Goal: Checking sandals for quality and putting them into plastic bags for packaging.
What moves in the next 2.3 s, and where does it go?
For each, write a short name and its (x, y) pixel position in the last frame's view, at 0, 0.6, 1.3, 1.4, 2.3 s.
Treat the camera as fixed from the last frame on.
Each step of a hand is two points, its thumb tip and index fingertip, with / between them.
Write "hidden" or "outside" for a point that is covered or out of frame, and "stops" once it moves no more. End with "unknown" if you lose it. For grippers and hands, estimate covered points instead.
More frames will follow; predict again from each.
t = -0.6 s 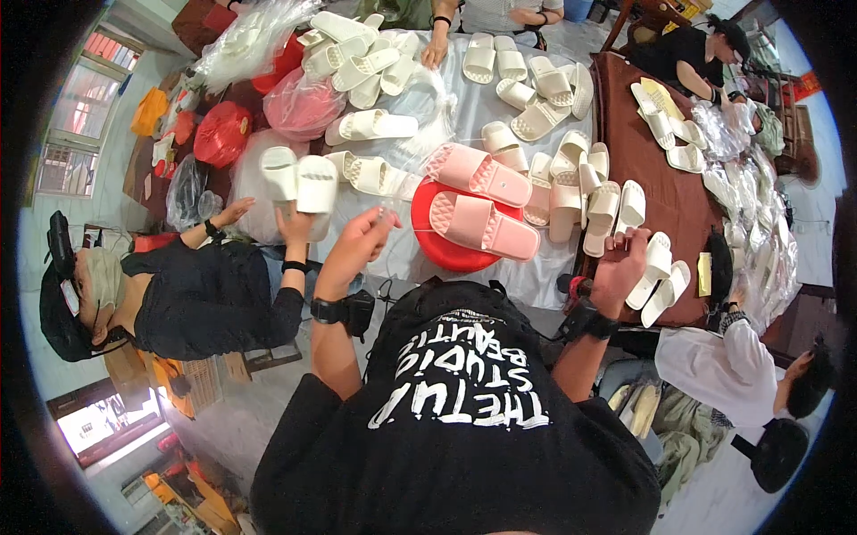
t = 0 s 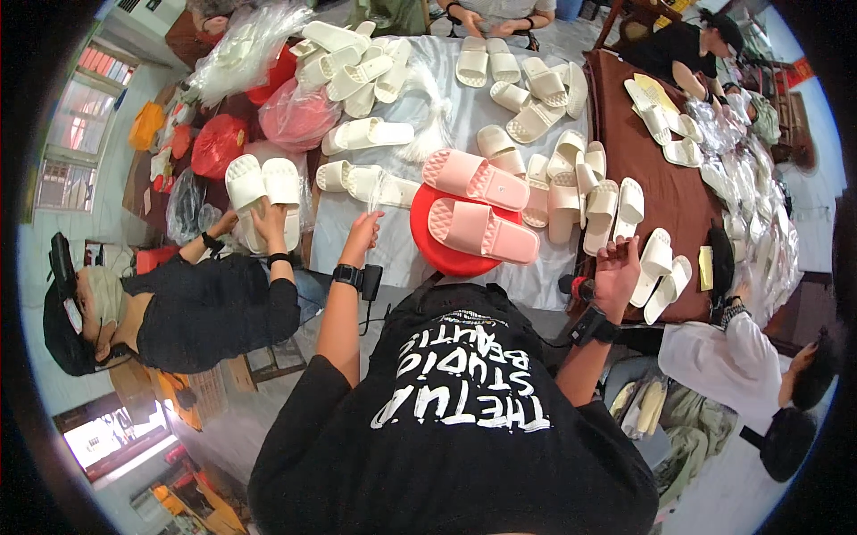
thin white plastic tie string: (374, 203) (401, 192) (453, 215) (455, 214) (475, 183)
left hand: (377, 212)/(383, 214) (401, 201)/(400, 194) (450, 213)/(451, 208) (449, 212)/(451, 207) (467, 187)/(464, 167)
right hand: (636, 240)/(629, 241) (606, 252)/(599, 251) (507, 228)/(500, 224) (507, 223)/(501, 220) (487, 194)/(482, 178)

